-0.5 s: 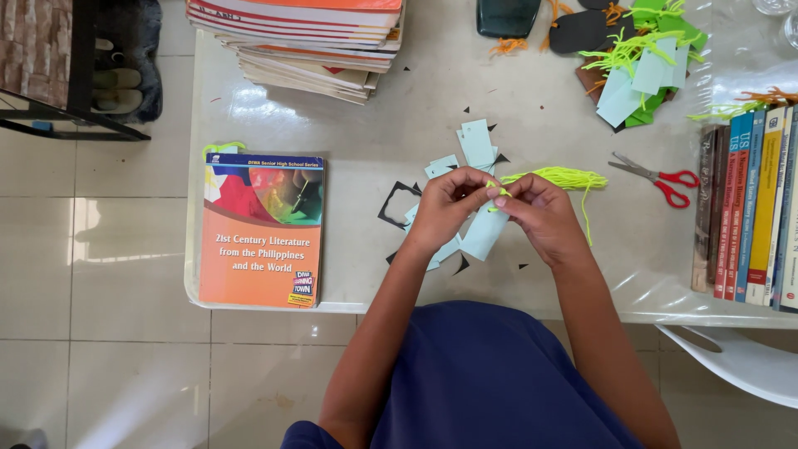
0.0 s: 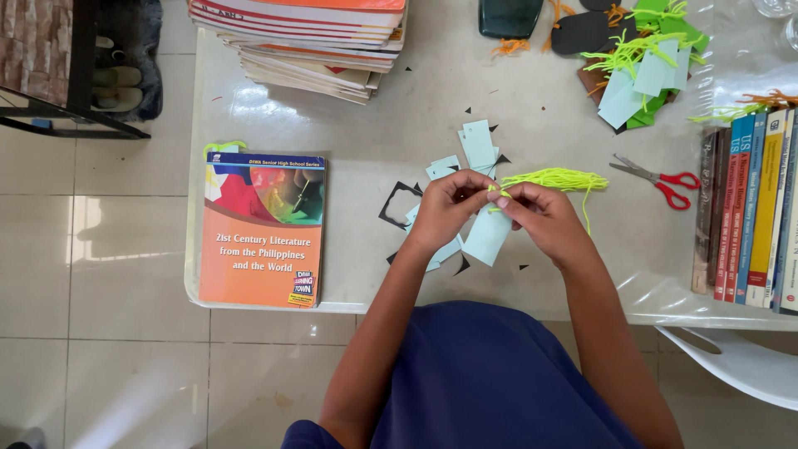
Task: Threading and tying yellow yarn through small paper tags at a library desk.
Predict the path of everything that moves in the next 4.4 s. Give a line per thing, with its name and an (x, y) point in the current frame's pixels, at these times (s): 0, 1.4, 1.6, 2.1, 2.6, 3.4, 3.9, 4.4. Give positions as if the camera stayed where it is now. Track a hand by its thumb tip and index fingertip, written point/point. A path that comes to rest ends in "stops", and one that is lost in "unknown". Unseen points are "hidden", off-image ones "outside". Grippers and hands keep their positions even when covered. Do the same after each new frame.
light blue paper tag: (487, 234) (503, 192) (507, 202) (498, 216) (498, 219) (499, 226) (502, 220) (508, 226)
yellow yarn strand: (496, 193) (493, 188) (490, 187) (495, 194) (512, 191) (501, 193) (505, 191) (501, 197)
left hand: (493, 193)/(496, 189) (472, 176)/(475, 178) (463, 172)/(466, 173) (500, 198)/(503, 187) (503, 199)/(504, 189) (500, 192)/(504, 188) (490, 181)/(494, 190) (504, 217)/(501, 205)
right hand: (502, 202)/(494, 202) (529, 201)/(527, 209) (530, 205)/(532, 212) (523, 198)/(520, 198) (545, 184)/(536, 202) (517, 194)/(519, 192) (524, 195)/(530, 195) (525, 187)/(526, 190)

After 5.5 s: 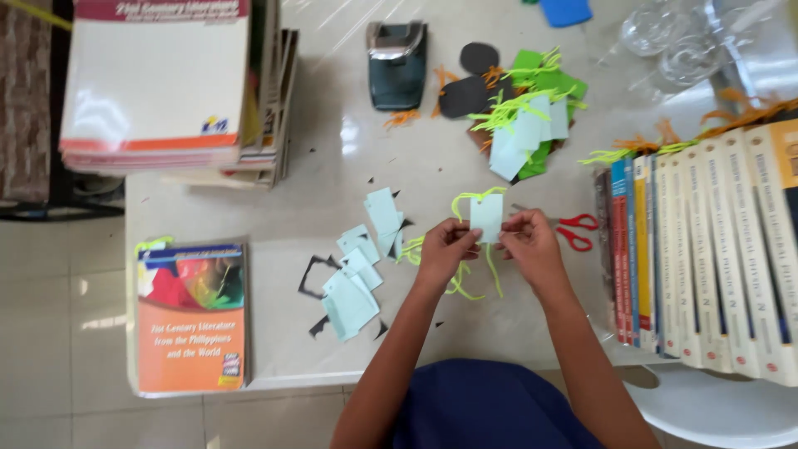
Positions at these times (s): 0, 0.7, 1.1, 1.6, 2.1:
light blue paper tag: (486, 217) (516, 132) (531, 122) stops
yellow yarn strand: (471, 196) (510, 109) (525, 99) stops
yellow yarn strand: hidden hidden hidden (486, 265) (507, 272)
left hand: (478, 232)/(475, 231) (506, 149)/(504, 143) (462, 203)/(459, 185) (440, 256)/(430, 253) (458, 269)/(451, 256)
right hand: (502, 234)/(511, 223) (523, 159)/(527, 140) (501, 204)/(502, 196) (487, 248)/(491, 243) (502, 264)/(503, 258)

